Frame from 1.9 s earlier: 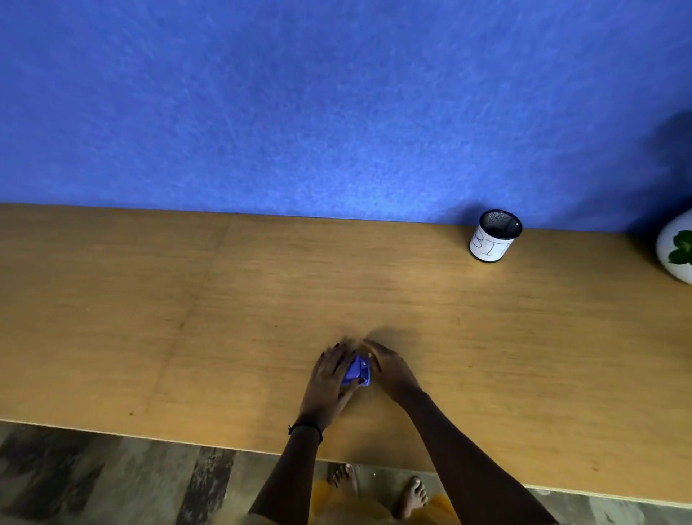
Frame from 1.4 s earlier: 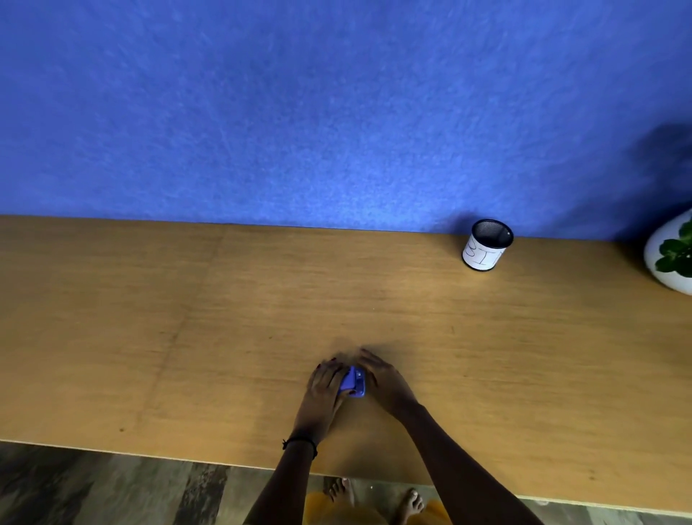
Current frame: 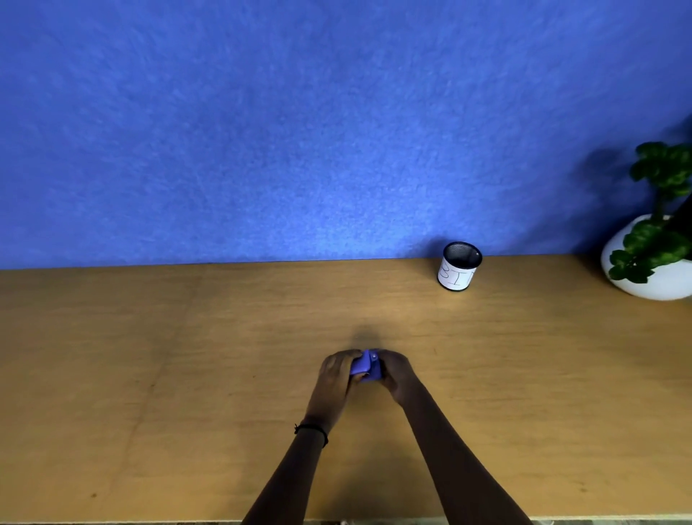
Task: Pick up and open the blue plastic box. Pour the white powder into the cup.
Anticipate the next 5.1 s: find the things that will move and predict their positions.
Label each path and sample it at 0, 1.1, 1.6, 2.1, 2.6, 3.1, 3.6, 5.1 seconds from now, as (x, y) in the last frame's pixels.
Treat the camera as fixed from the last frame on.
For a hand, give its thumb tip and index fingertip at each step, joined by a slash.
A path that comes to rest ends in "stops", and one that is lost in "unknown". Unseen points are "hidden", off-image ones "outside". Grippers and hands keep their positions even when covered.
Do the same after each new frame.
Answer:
blue plastic hole punch (box): (362, 366) (377, 325) (380, 309) (381, 302) (384, 301) (380, 304) (385, 303) (395, 303)
left hand: (359, 370)/(360, 353) (373, 325)/(375, 315) (376, 309)/(376, 298) (376, 300)/(379, 290) (377, 301)/(384, 283) (355, 293)/(365, 302) (356, 294)/(366, 301) (394, 303)/(393, 286)
right hand: (374, 356)/(365, 356) (390, 320)/(376, 321) (398, 307)/(377, 307) (398, 303)/(379, 303) (404, 299)/(387, 297) (404, 303)/(392, 298) (407, 304)/(395, 296) (414, 302)/(403, 296)

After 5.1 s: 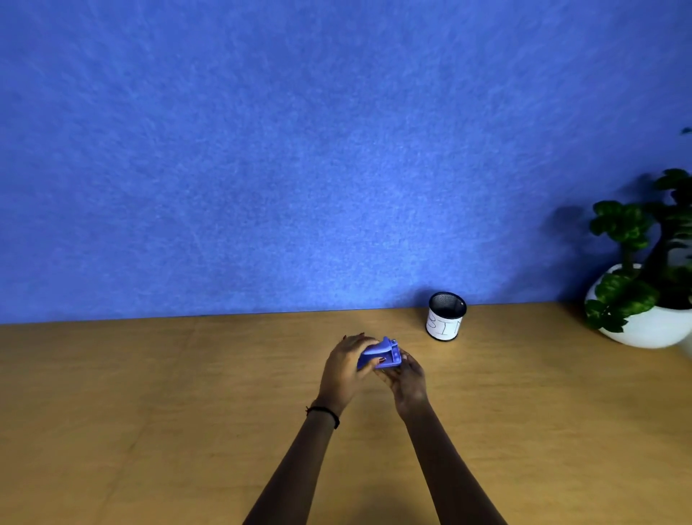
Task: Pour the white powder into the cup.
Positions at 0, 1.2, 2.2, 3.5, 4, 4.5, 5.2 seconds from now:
blue plastic hole punch (box): (377, 355) (379, 350) (380, 329) (359, 319) (361, 325) (362, 323) (367, 318)
translucent plastic tray: hidden hidden (381, 348) (452, 303) (444, 308) (443, 302) (458, 302)
left hand: (377, 356)/(376, 338) (379, 344)/(372, 344) (381, 321)/(371, 321) (354, 313)/(349, 318) (357, 318)/(350, 324) (359, 316)/(352, 322) (364, 310)/(358, 318)
right hand: (396, 354)/(386, 348) (396, 349)/(385, 347) (400, 343)/(389, 341) (466, 301)/(463, 303) (453, 311)/(449, 311) (448, 303)/(446, 306) (474, 302)/(475, 301)

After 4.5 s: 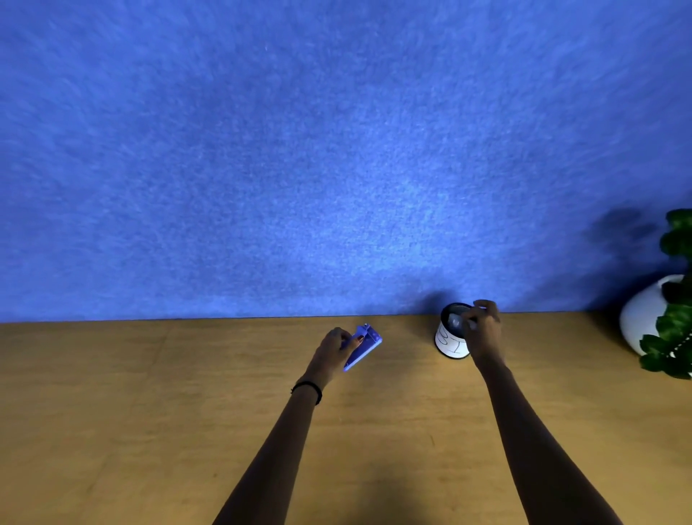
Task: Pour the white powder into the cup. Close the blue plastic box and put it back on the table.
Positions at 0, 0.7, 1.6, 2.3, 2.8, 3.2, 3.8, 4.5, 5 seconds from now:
blue plastic hole punch (box): (362, 345) (368, 344) (403, 376) (401, 397) (402, 404) (399, 407) (384, 397) (384, 398) (380, 406)
translucent plastic tray: (460, 320) (480, 326) (395, 397) hidden hidden hidden hidden hidden hidden
left hand: (359, 338)/(350, 342) (366, 335)/(359, 342) (398, 371)/(393, 369) (402, 394)/(394, 392) (402, 401)/(393, 395) (397, 409)/(389, 395) (358, 378)/(375, 392) (357, 383)/(369, 393) (357, 393)/(363, 393)
right hand: (465, 322)/(462, 325) (501, 328)/(501, 325) (415, 390)/(411, 389) (425, 391)/(416, 389) (429, 396)/(418, 393) (421, 395)/(413, 394) (413, 396)/(406, 384) (410, 379)/(397, 379) (406, 400)/(395, 386)

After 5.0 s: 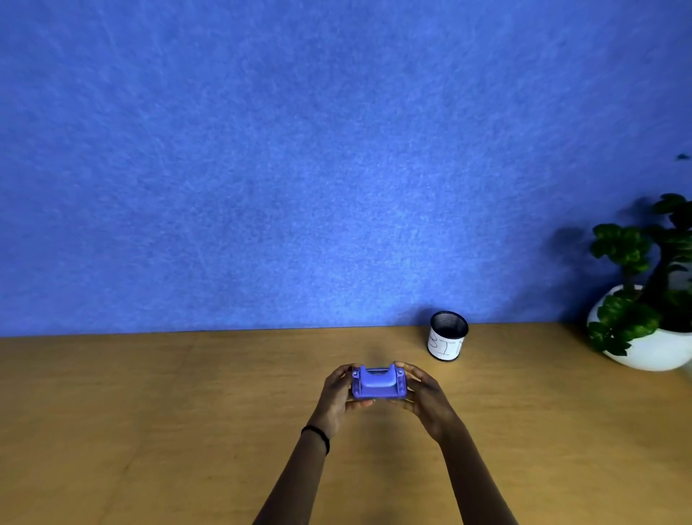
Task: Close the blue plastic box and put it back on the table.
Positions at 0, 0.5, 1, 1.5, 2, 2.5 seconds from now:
blue plastic hole punch (box): (378, 382) (379, 382) (380, 383) (371, 391) (344, 432) (309, 488)
left hand: (359, 371)/(364, 371) (358, 372)/(366, 371) (358, 367)/(367, 367) (362, 380)/(362, 376) (338, 425)/(332, 421) (304, 469)/(293, 481)
right hand: (399, 377)/(390, 367) (402, 376)/(390, 371) (401, 371)/(393, 366) (392, 380)/(386, 376) (348, 447)/(352, 421) (321, 483)/(315, 465)

